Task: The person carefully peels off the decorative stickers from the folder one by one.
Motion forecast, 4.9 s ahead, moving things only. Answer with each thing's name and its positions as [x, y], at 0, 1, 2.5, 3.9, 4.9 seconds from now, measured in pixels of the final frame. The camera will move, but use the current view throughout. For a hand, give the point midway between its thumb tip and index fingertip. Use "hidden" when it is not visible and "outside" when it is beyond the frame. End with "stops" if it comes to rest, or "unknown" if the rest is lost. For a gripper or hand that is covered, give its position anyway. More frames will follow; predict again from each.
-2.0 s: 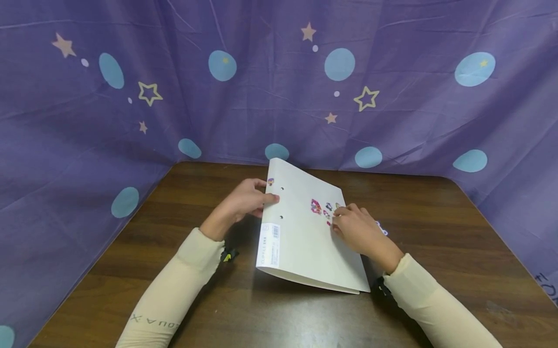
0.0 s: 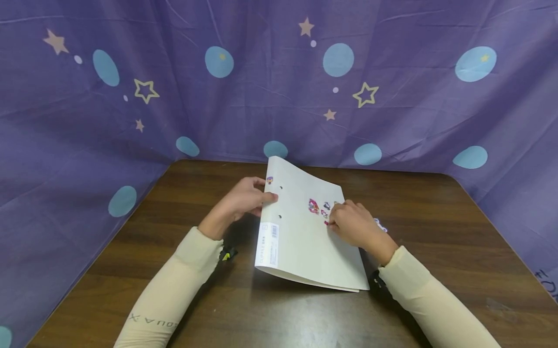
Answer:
yellow moon sticker: hidden [331, 222] [363, 218] [362, 231] [362, 231]
right hand: [324, 227] [326, 222] [359, 216] [346, 219] [333, 222]

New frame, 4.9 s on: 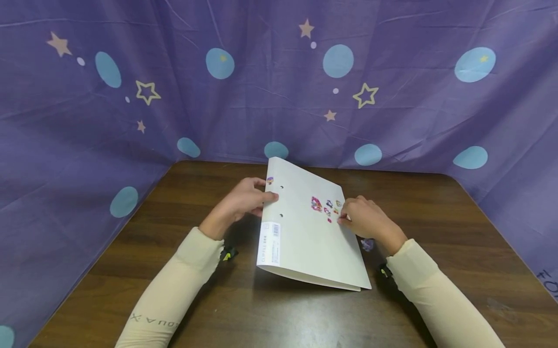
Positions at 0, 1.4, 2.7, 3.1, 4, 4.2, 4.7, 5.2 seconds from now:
lavender oval sticker: [341, 221] [338, 219] [365, 212] [370, 224] hidden hidden hidden hidden
right hand: [333, 222] [334, 218] [362, 210] [369, 218] [348, 218] [340, 217] [324, 221] [323, 223]

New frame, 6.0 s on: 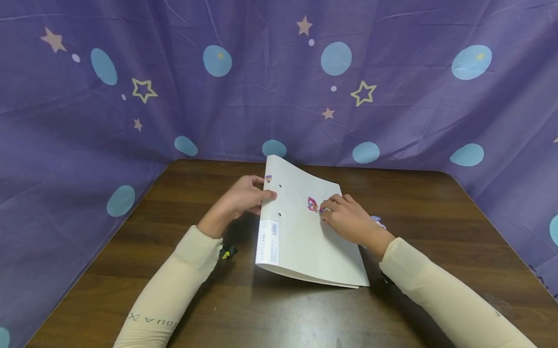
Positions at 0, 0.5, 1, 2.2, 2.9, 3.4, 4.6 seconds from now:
small red sticker: [323, 217] [328, 211] [353, 212] hidden hidden hidden hidden
right hand: [318, 219] [324, 213] [348, 213] [344, 213] [328, 212] stops

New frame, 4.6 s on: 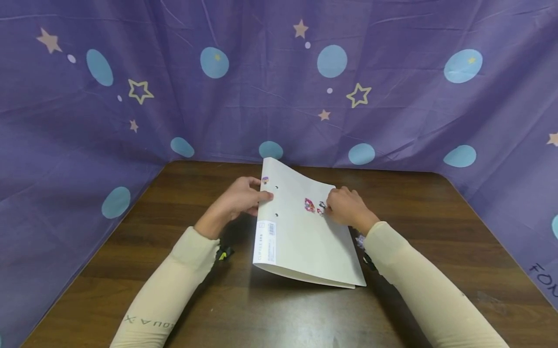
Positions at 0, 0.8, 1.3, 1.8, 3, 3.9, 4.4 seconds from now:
small orange-yellow sticker: [328, 210] [339, 208] [351, 213] [350, 214] hidden hidden hidden
right hand: [326, 213] [336, 212] [348, 216] [346, 215] [325, 203] [324, 201] [328, 197]

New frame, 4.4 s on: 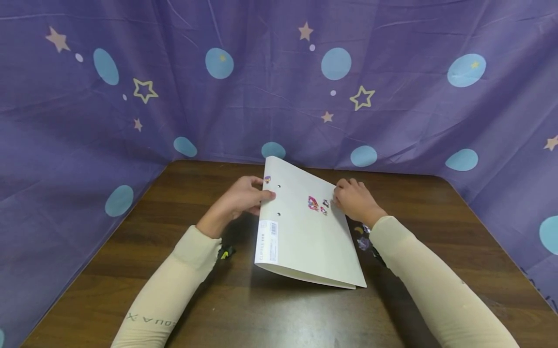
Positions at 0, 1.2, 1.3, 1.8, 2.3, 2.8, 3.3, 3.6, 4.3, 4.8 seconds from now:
small greenish round sticker: [335, 199] [353, 213] [352, 214] hidden hidden hidden hidden hidden hidden hidden
dark purple character sticker: [326, 203] [326, 203] [326, 203] [326, 203] [326, 203] [326, 203] [326, 203] [325, 203] [329, 203] [339, 204]
right hand: [330, 199] [350, 211] [351, 213] [346, 211] [327, 204] [321, 205] [319, 205] [320, 205] [326, 200] [337, 203]

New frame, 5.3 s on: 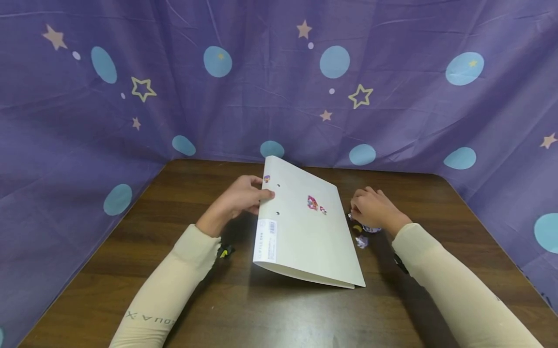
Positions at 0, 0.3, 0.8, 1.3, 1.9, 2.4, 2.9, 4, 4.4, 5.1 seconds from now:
right hand: [350, 214] [352, 217] [352, 215] [342, 212] [327, 210] [319, 212] [318, 211] [314, 210] [316, 209] [321, 209]

